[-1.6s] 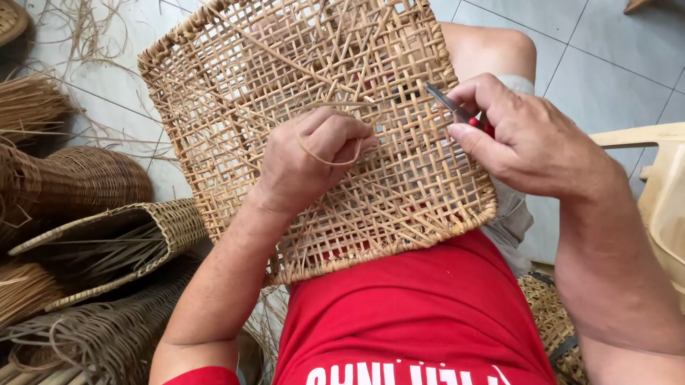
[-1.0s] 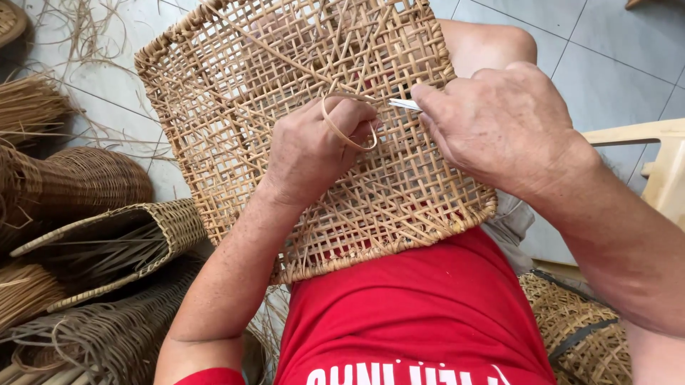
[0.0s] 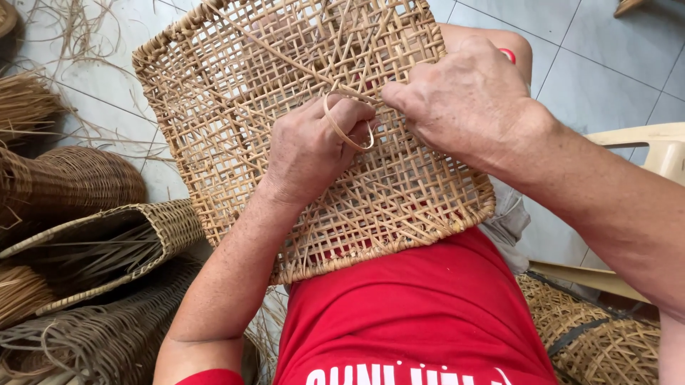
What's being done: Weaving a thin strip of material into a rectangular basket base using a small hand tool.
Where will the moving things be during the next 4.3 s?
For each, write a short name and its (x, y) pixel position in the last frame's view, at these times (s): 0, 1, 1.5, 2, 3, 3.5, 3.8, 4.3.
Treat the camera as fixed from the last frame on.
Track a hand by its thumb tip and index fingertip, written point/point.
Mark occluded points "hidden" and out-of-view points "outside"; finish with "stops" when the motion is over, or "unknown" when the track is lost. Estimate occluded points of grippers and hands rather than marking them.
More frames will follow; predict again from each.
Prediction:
red-handled scissors: (505, 56) (395, 104) (398, 103) (414, 106) (506, 213) stops
thin rattan strip: (345, 138) (316, 95) (331, 105) (353, 106) (355, 112) (360, 102) (366, 107) (387, 118)
left hand: (371, 118)/(363, 117) (372, 106)/(357, 102) (380, 111)/(367, 108) (383, 109)/(378, 107) (383, 107)/(376, 99) (382, 111)/(376, 102) (384, 117)/(377, 103) (388, 113)/(379, 110)
right hand: (414, 103)/(417, 105) (410, 104)/(418, 97) (420, 103)/(422, 100) (427, 114)/(443, 106) (415, 112)/(409, 103) (397, 102)/(410, 108) (396, 103)/(411, 108) (395, 114)/(412, 109)

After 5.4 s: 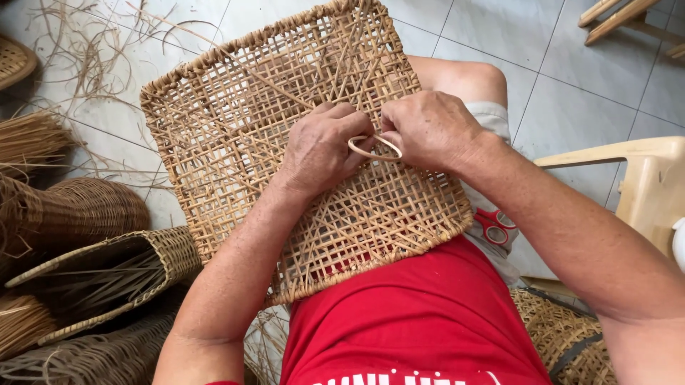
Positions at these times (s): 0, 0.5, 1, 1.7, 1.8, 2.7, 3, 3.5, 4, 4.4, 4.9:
thin rattan strip: (375, 155) (368, 169) (372, 125) (365, 126) (364, 132) (374, 139) (376, 117) (362, 120) (358, 131) (360, 125) (376, 140)
right hand: (386, 132)/(398, 137) (384, 131)/(392, 137) (396, 132)/(399, 135) (388, 125)/(388, 128) (386, 127)/(391, 128) (390, 134)/(392, 127) (384, 128)/(395, 127) (387, 135)/(398, 139) (379, 136)/(390, 132) (388, 139)/(395, 132) (434, 155)/(440, 155)

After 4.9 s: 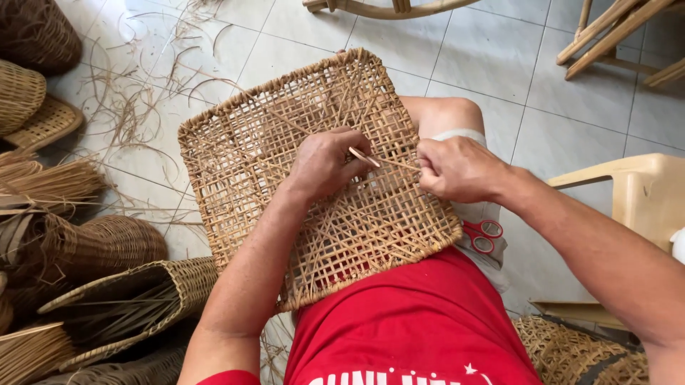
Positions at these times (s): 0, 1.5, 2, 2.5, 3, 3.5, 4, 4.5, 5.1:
thin rattan strip: (375, 161) (388, 160) (413, 165) (449, 154) (433, 141) (413, 160) (444, 173) (450, 168) (454, 165)
left hand: (374, 165)/(369, 153) (386, 155)/(384, 149) (383, 160)/(378, 153) (381, 162)/(376, 155) (377, 157)/(378, 152) (378, 160)/(375, 154) (376, 159)/(374, 155) (339, 126)/(338, 110) (365, 155)/(365, 152)
right hand: (427, 173)/(432, 173) (425, 172)/(435, 180) (465, 177)/(481, 188) (518, 174)/(520, 172) (422, 152)/(424, 149) (428, 151)/(431, 177) (506, 174)/(513, 198) (462, 186)/(467, 159) (436, 162)/(422, 163)

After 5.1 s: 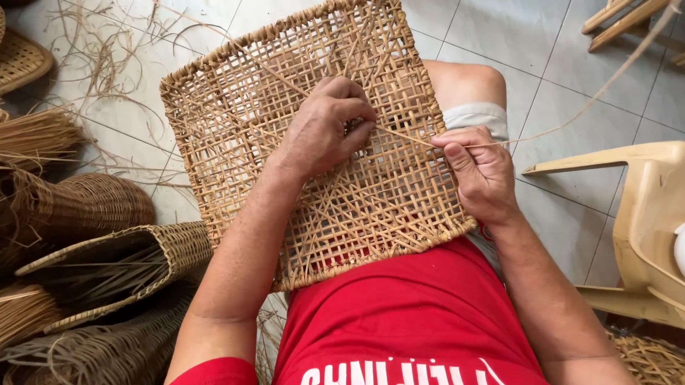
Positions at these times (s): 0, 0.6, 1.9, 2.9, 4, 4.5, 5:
thin rattan strip: (471, 145) (473, 153) (449, 156) (536, 147) (415, 136) (360, 130) (344, 135)
rectangular woven basket base: (319, 143) (317, 144) (319, 144) (339, 142) (339, 142) (339, 142) (333, 140)
left hand: (371, 128)/(370, 124) (374, 130)/(376, 127) (338, 94)/(339, 79) (535, 160)/(544, 152) (411, 144)/(424, 131) (364, 139)/(367, 123) (356, 147)/(358, 133)
right hand: (452, 142)/(435, 142) (447, 149)/(434, 149) (456, 153)/(449, 154) (627, 167)/(564, 154) (474, 191)/(455, 188) (476, 155)/(467, 147) (455, 154)/(449, 150)

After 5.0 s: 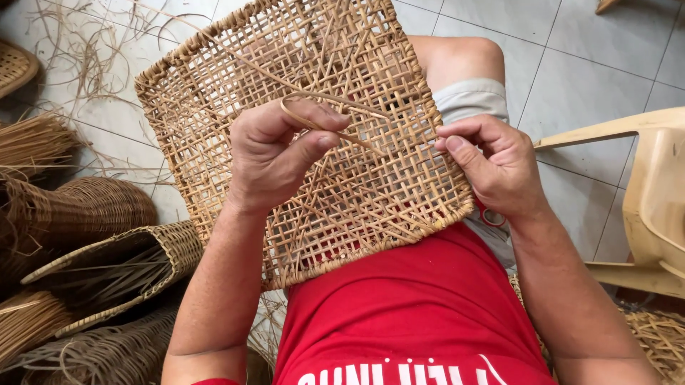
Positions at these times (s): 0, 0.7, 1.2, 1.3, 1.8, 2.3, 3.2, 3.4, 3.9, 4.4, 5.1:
thin rattan strip: (321, 127) (373, 120) (340, 146) (330, 134) (322, 101) (332, 113) (327, 109) (315, 107) (321, 109) stops
left hand: (335, 140)/(336, 124) (371, 130)/(369, 126) (409, 175)/(411, 167) (381, 153)/(386, 153) (367, 125)/(359, 115) (377, 130)/(363, 128) (365, 129)/(349, 127) (355, 127)/(341, 126) (355, 124)/(342, 125) (360, 132)/(344, 131) (358, 135)/(345, 133)
right hand: (448, 139)/(442, 134) (388, 122)/(382, 120) (362, 112)/(363, 116) (354, 101)/(354, 103) (351, 88)/(350, 89) (354, 93)/(351, 94) (358, 94)/(358, 96) (357, 92)/(355, 94) (356, 93)/(353, 95) (354, 95)/(352, 96) (394, 128)/(391, 122)

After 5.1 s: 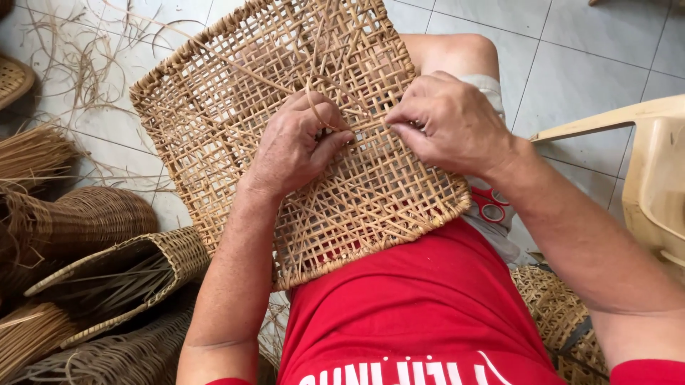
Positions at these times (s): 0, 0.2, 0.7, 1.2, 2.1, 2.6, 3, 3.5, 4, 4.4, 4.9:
red-handled scissors: (487, 201) (487, 201) (487, 201) hidden hidden (447, 73) (456, 23) (406, 95) (393, 109) (404, 106) hidden
thin rattan strip: (317, 111) (316, 110) (317, 111) (323, 108) (323, 107) (323, 108) (322, 108) (318, 109) (315, 109) (324, 108) (337, 100)
left hand: (354, 134)/(340, 133) (352, 134)/(340, 134) (354, 137)/(342, 132) (354, 137)/(342, 131) (354, 137)/(342, 134) (355, 139)/(339, 135) (354, 137)/(340, 134) (356, 133)/(344, 133) (352, 134)/(341, 135) (359, 132)/(350, 134) (367, 120)/(358, 116)
right hand: (390, 126)/(386, 120) (392, 127)/(396, 119) (461, 129)/(454, 116) (479, 196)/(471, 175) (435, 110)/(435, 119) (407, 109)/(421, 133) (423, 104)/(417, 114) (408, 99)/(398, 111) (412, 104)/(404, 111) (416, 104)/(413, 110) (471, 198)/(462, 183)

